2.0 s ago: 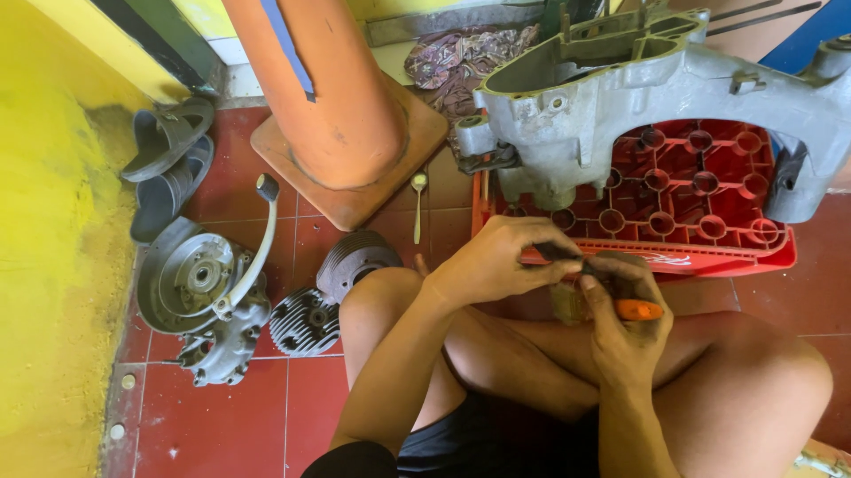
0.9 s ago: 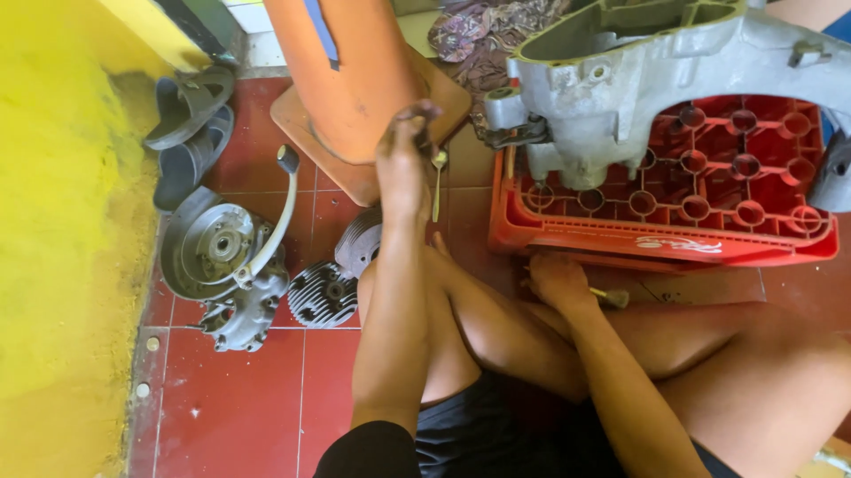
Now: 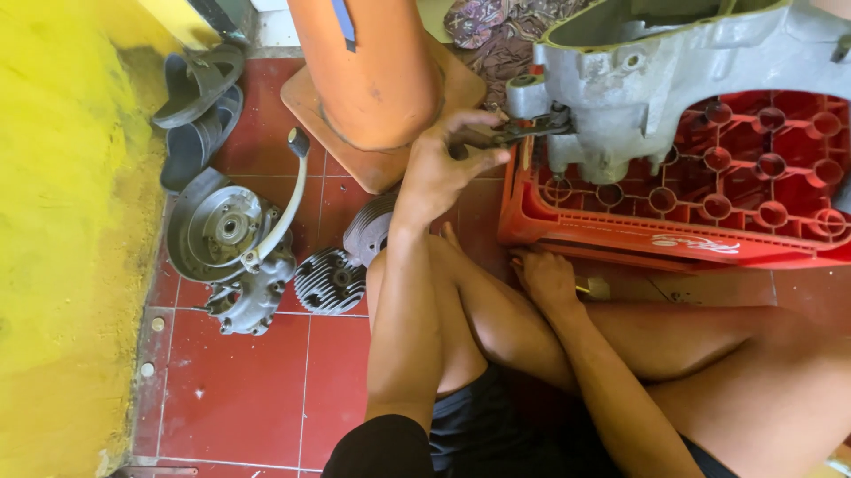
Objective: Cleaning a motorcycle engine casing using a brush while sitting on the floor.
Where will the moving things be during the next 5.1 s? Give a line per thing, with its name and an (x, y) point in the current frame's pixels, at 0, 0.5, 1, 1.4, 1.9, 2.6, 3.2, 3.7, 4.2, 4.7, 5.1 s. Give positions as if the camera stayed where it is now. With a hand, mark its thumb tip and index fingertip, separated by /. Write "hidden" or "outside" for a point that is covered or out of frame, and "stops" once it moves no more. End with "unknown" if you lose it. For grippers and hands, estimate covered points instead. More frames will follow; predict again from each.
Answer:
paintbrush with orange handle: (585, 287) (533, 263) (555, 184) (528, 209) (532, 189) (528, 188) (523, 184) stops
small dark piece of sandpaper: (459, 149) (465, 147) (460, 142) (461, 146) (461, 147) (462, 149) (427, 116) (461, 130) (487, 137) stops
black metal lever on engine casing: (535, 127) (531, 130) (516, 128) (527, 129) (527, 130) (532, 127) stops
left hand: (514, 157)/(503, 123) (499, 154)/(500, 134) (499, 148)/(500, 132) (499, 149)/(501, 135) (497, 148)/(499, 136) (495, 155)/(498, 138) (442, 122)/(446, 94) (487, 124)/(490, 110) (494, 138)/(497, 127) (496, 147)/(505, 130) (502, 142)/(496, 117)
right hand: (516, 264)/(523, 261) (510, 273)/(507, 247) (522, 186)/(520, 173) (509, 174)/(513, 166) (510, 155)/(521, 155) (508, 158)/(520, 147) (504, 160)/(508, 136) (501, 164)/(506, 137) stops

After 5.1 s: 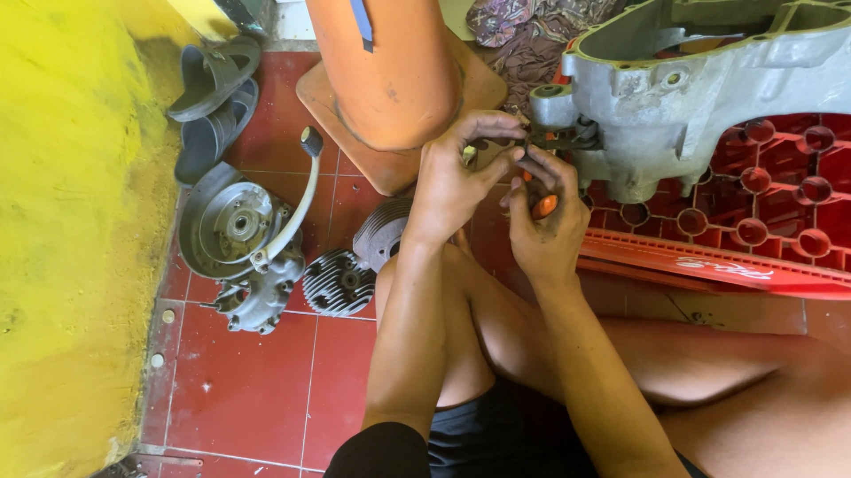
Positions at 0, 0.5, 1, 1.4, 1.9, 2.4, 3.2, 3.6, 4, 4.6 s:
small dark piece of sandpaper: (511, 143) (507, 148) (508, 149) (518, 150) (517, 149) (519, 148) (520, 147) (527, 152) stops
left hand: (523, 153)/(518, 127) (523, 158)/(521, 129) (524, 153)/(519, 112) (513, 158)/(510, 115) (524, 157)/(501, 107) (524, 158)/(503, 100) (527, 157)/(509, 99) (525, 151)/(509, 109) stops
right hand: (519, 178)/(528, 153) (520, 181)/(531, 151) (521, 181)/(532, 153) (520, 181)/(531, 154) (520, 181)/(530, 156) (519, 182)/(531, 155) (517, 183)/(531, 153) (525, 171)/(541, 144) (528, 161)/(528, 148) (526, 157)/(527, 152)

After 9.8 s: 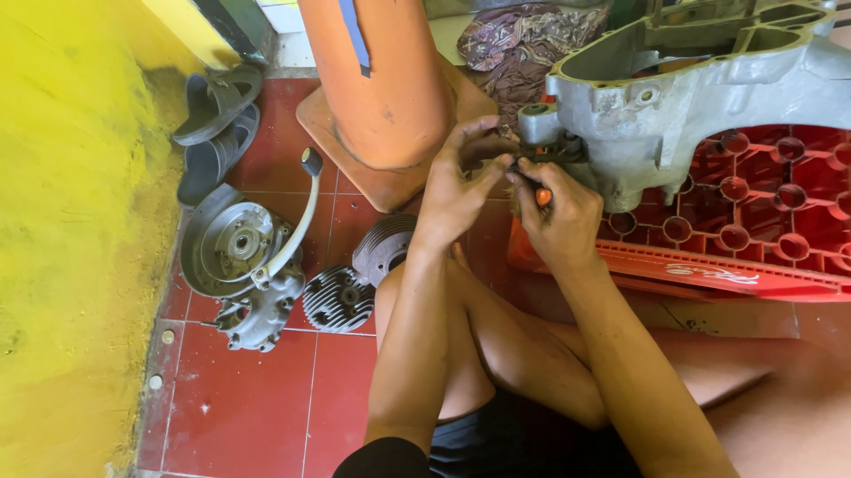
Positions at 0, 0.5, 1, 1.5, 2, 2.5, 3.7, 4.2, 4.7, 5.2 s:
paintbrush with orange handle: (541, 198) (552, 195) (544, 186) (602, 211) (679, 245) (724, 244) (647, 224) (590, 241) (553, 261) (731, 234)
left hand: (511, 164)/(499, 119) (512, 124)/(522, 99) (505, 105)/(542, 105) (540, 122)/(540, 103) (531, 119)/(535, 101) (526, 118)/(530, 101) (524, 115)/(530, 97) (525, 115)/(531, 97) (522, 114)/(530, 96) (534, 117)/(535, 101)
right hand: (514, 174)/(521, 171) (544, 196)/(571, 194) (529, 215)/(536, 191) (611, 237)/(617, 218) (686, 256)/(702, 247) (728, 258)/(734, 238) (624, 269)/(633, 267) (568, 268)/(574, 266) (553, 302)/(551, 297) (740, 258)/(728, 274)

